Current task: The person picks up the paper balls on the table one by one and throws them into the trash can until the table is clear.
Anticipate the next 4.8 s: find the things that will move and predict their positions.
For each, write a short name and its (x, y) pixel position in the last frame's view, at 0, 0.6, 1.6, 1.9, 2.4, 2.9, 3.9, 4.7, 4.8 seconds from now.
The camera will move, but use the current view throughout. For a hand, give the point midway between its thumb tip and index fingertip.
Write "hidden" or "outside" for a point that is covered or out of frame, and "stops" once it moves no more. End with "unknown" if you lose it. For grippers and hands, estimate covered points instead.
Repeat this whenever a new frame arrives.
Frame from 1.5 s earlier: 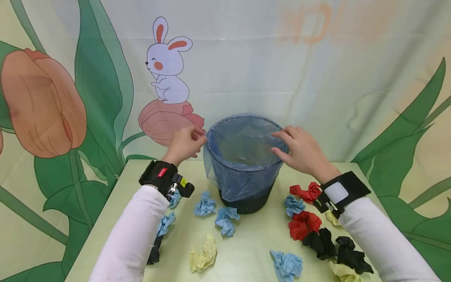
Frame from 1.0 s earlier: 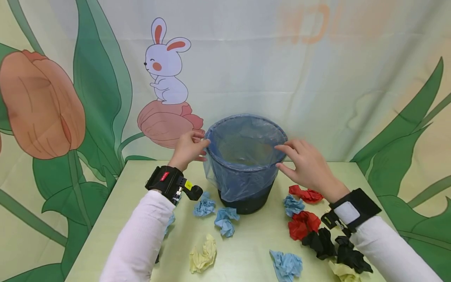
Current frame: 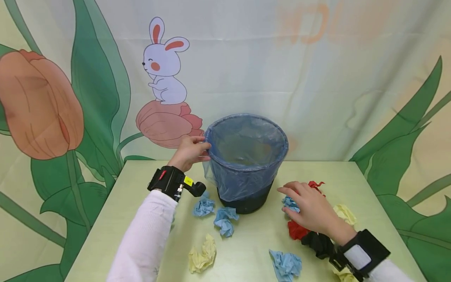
light blue crumpled paper ball: (286, 265) (286, 265) (282, 264) (281, 264) hidden hidden hidden (297, 183) (298, 179)
right hand: (269, 194) (263, 217) (259, 252) (258, 254) (259, 249) (259, 246) (268, 205) (280, 177) (281, 173)

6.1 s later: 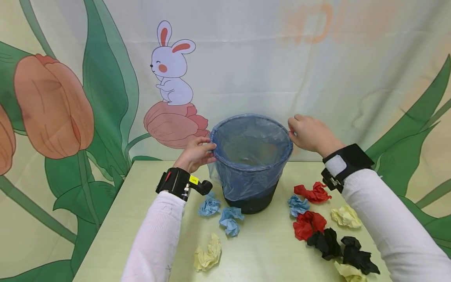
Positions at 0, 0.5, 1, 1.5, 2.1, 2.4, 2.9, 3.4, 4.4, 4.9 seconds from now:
light blue crumpled paper ball: hidden (280, 130) (266, 130) (259, 136) hidden hidden hidden hidden hidden hidden
right hand: (279, 134) (264, 130) (252, 131) (245, 136) (244, 137) (244, 135) (255, 134) (275, 129) (281, 157) (276, 178)

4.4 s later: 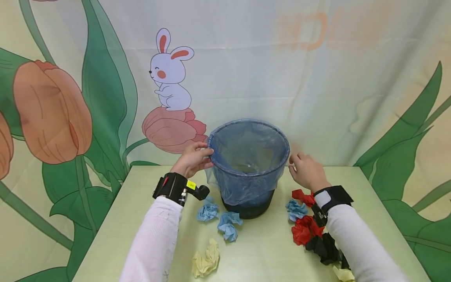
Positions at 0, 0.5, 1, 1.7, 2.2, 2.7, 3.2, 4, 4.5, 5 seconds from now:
light blue crumpled paper ball: (296, 210) (296, 210) (296, 210) (291, 210) (288, 213) (284, 215) (286, 207) (293, 187) (294, 174) (296, 159)
right hand: (278, 162) (274, 183) (272, 196) (272, 202) (271, 205) (268, 208) (272, 200) (279, 183) (279, 170) (282, 157)

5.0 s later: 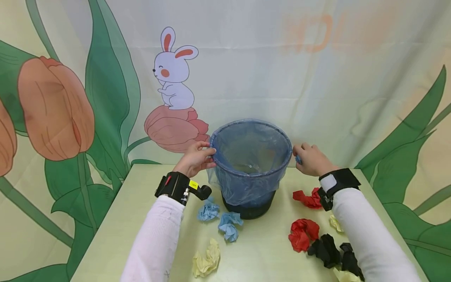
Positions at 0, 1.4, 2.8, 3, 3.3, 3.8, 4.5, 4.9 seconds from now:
light blue crumpled paper ball: (300, 160) (290, 135) (256, 146) (255, 147) hidden hidden hidden hidden
right hand: (283, 158) (276, 136) (242, 148) (241, 146) (239, 145) (243, 144) (270, 134) (279, 136)

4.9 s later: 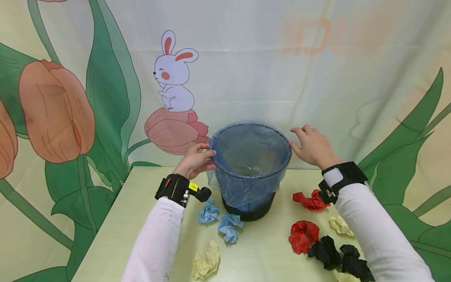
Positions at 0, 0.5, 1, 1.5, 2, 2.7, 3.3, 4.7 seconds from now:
red crumpled paper ball: (304, 237) (304, 237) (304, 237) (304, 237) (304, 237) (300, 239) (296, 242) (291, 220)
right hand: (279, 138) (283, 150) (278, 163) (274, 180) (274, 195) (275, 217) (276, 227) (276, 212)

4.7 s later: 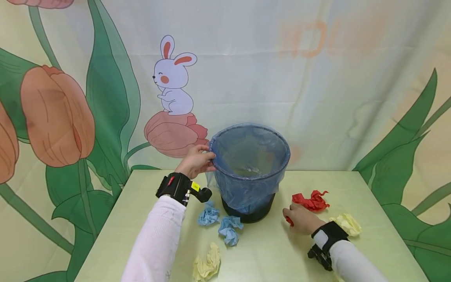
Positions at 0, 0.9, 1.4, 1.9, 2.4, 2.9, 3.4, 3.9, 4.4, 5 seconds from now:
red crumpled paper ball: (290, 221) (300, 195) (302, 181) (303, 166) (304, 155) (299, 144) (289, 139) (275, 141) (267, 146) (262, 151)
right hand: (276, 213) (285, 191) (289, 179) (289, 166) (290, 156) (286, 146) (276, 141) (263, 143) (254, 147) (248, 152)

